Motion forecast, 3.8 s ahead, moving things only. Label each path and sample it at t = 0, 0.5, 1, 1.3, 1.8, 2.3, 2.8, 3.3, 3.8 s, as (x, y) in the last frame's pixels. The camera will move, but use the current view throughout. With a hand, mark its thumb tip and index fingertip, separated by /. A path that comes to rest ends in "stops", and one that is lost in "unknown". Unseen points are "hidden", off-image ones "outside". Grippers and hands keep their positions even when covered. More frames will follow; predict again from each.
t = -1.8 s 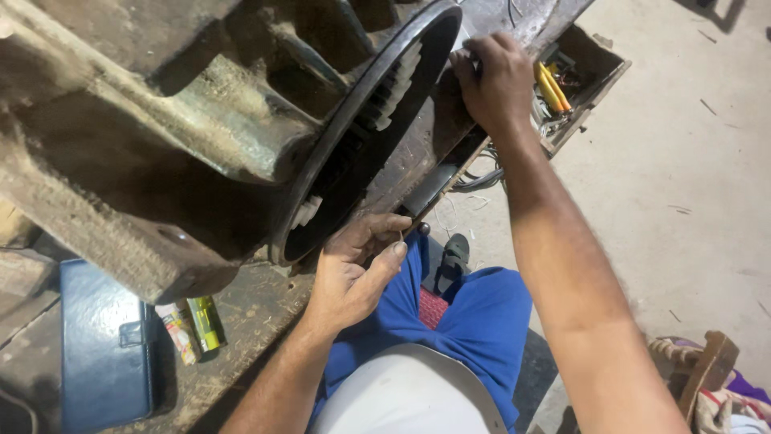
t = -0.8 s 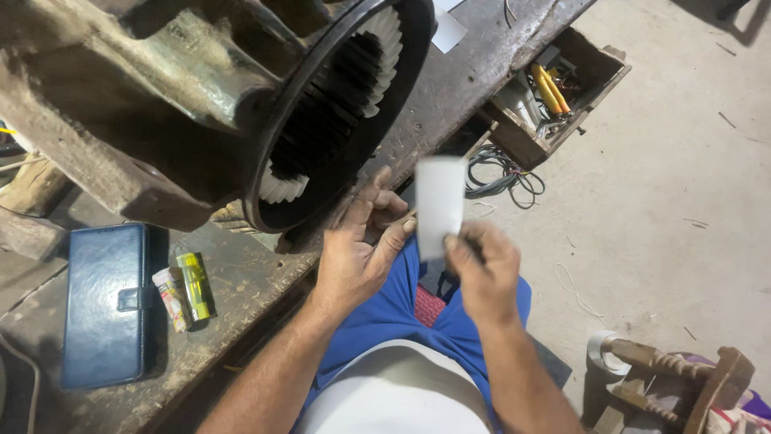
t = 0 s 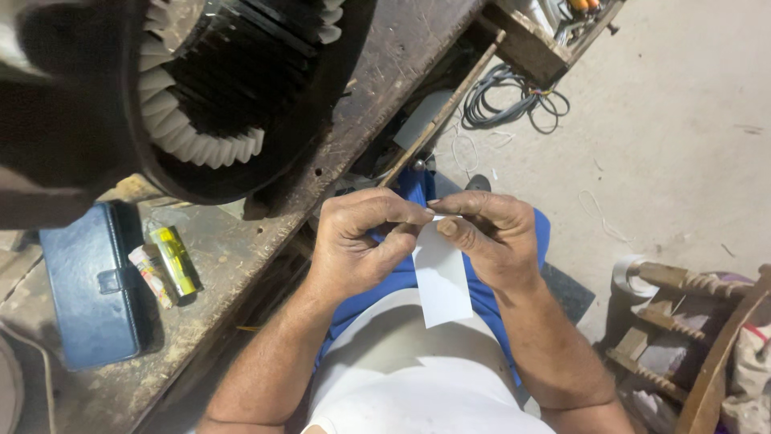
white insulation paper strip: (442, 271) (439, 270) (439, 275) (426, 266) (399, 213) (414, 279) (426, 267) (398, 195) (433, 197)
left hand: (407, 230)/(422, 216) (430, 233)/(429, 213) (429, 233)/(428, 222) (426, 231)/(423, 227) (390, 203)/(390, 206) (423, 257)/(416, 248) (420, 250)/(413, 250) (380, 208)/(379, 208) (420, 255)/(426, 233)
right hand: (445, 226)/(439, 206) (446, 226)/(446, 211) (441, 227)/(443, 221) (435, 230)/(435, 225) (453, 202)/(453, 196) (438, 259)/(437, 249) (431, 242)/(430, 234) (458, 183)/(458, 181) (453, 200)/(459, 190)

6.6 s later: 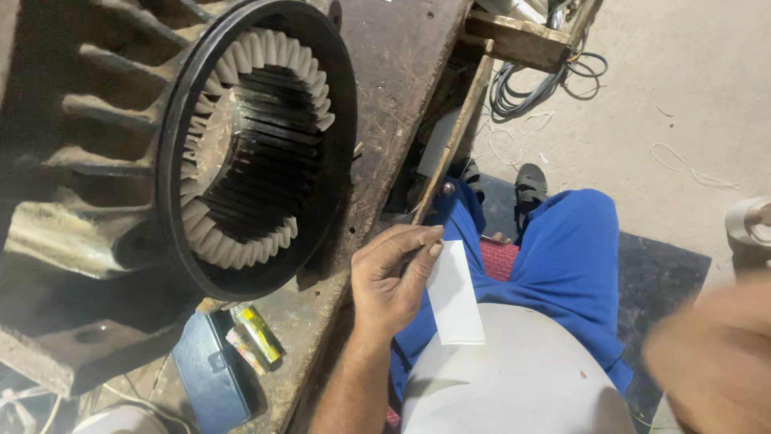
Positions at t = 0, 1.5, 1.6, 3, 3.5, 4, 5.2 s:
white insulation paper strip: (454, 292) (500, 279) (498, 279) (443, 247) (467, 289) (460, 272) (456, 219)
left hand: (440, 247)/(438, 233) (481, 251)/(480, 228) (480, 252)/(475, 227) (423, 229)/(423, 233) (466, 254)/(464, 247) (458, 257)/(449, 256) (407, 243)/(415, 221)
right hand: (530, 319)/(603, 242) (501, 238)/(503, 222) (497, 237)/(498, 222) (495, 212)/(492, 208) (476, 255)/(468, 245) (467, 248)/(466, 241) (501, 201)/(488, 197)

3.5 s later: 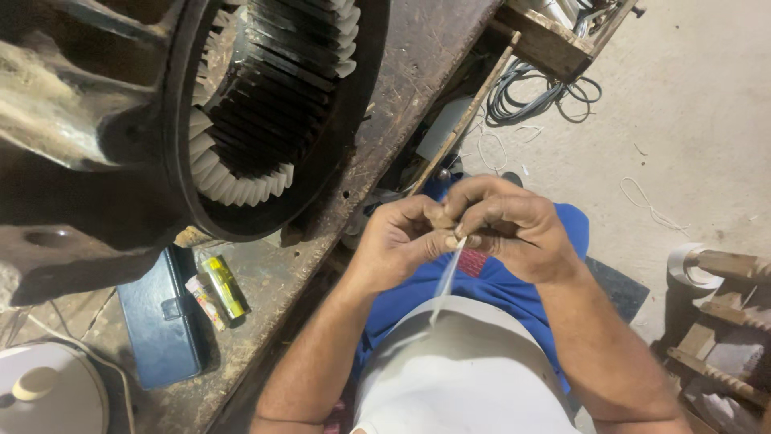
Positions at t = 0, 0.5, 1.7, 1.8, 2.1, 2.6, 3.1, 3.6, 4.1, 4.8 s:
white insulation paper strip: (448, 275) (445, 256) (449, 204) (444, 206) (427, 218) (410, 125) (381, 101) (363, 87) (369, 92) (360, 89)
left hand: (454, 240)/(451, 233) (446, 240)/(437, 238) (396, 219)/(408, 197) (390, 220)/(405, 200) (386, 221)/(403, 202) (374, 183)/(370, 140) (401, 169)/(358, 109) (405, 167)/(350, 108) (406, 180)/(356, 113) (407, 189)/(362, 122)
right hand: (465, 242)/(460, 230) (456, 234)/(459, 226) (496, 195)/(483, 188) (484, 192)/(471, 179) (427, 246)/(433, 185) (406, 137)/(414, 110) (385, 119)/(387, 89) (380, 99)/(378, 91) (385, 119)/(388, 104) (372, 100)/(380, 88)

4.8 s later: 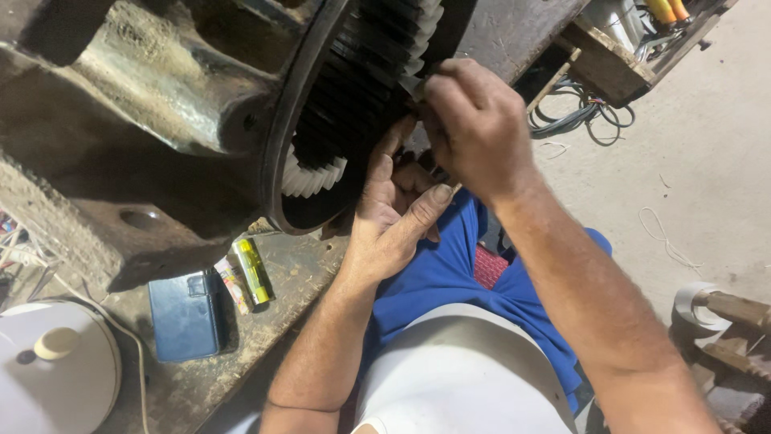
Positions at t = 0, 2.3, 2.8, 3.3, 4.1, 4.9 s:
white insulation paper strip: hidden hidden (596, 31) (614, 161) (486, 320) (466, 357)

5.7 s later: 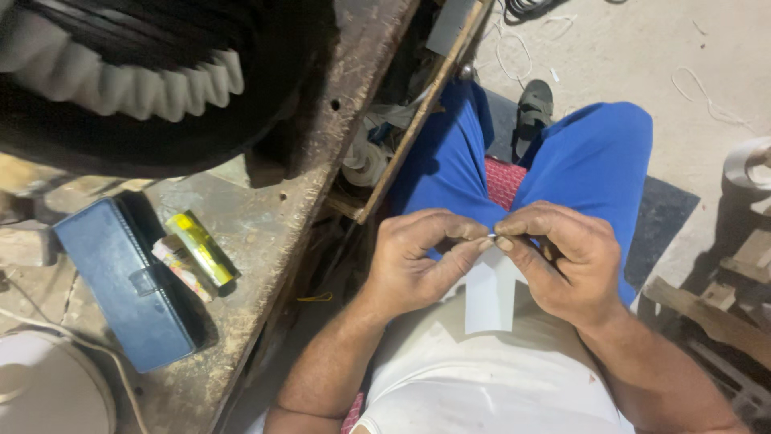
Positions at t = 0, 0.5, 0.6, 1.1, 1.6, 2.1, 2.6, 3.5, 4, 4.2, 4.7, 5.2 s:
white insulation paper strip: (490, 286) (479, 275) (475, 278) (458, 249) (465, 310) (464, 276) (470, 234) (481, 268) (481, 295) (480, 296) (483, 287) (489, 299)
left hand: (482, 244)/(479, 234) (489, 237)/(485, 231) (485, 227)/(480, 227) (445, 232)/(441, 225) (484, 261)/(489, 251) (475, 270)/(470, 254) (471, 243)/(449, 247) (463, 236)/(476, 216) (451, 245)/(472, 241) (454, 243)/(474, 239) (477, 253)/(478, 226) (478, 253)/(476, 243)
right hand: (501, 237)/(505, 229) (500, 230)/(502, 220) (500, 222)/(504, 212) (564, 156)/(558, 154) (503, 273)/(488, 255) (488, 251)/(488, 243) (504, 204)/(508, 203) (498, 236)/(499, 200) (501, 250)/(498, 227) (499, 249)/(497, 228) (497, 244)/(499, 229) (495, 239)/(500, 229)

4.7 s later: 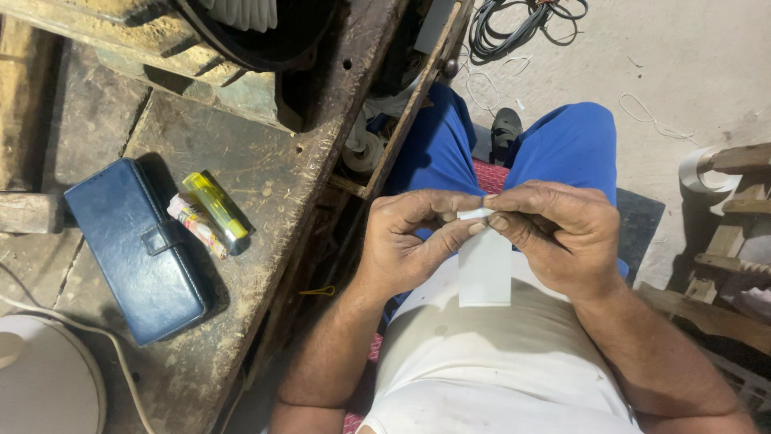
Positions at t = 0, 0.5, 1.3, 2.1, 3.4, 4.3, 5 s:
white insulation paper strip: (484, 259) (491, 271) (462, 208) (486, 247) (478, 200) (480, 186) (436, 160)
left hand: (476, 225)/(475, 200) (477, 224)/(474, 215) (446, 198)/(442, 198) (471, 217)/(469, 214) (480, 217)/(461, 222) (440, 193)/(439, 171) (399, 159)/(404, 146)
right hand: (493, 218)/(494, 201) (491, 215)/(494, 203) (498, 175)/(499, 180) (488, 217)/(489, 208) (530, 154)/(542, 154) (529, 190)/(529, 177) (433, 183)/(435, 131)

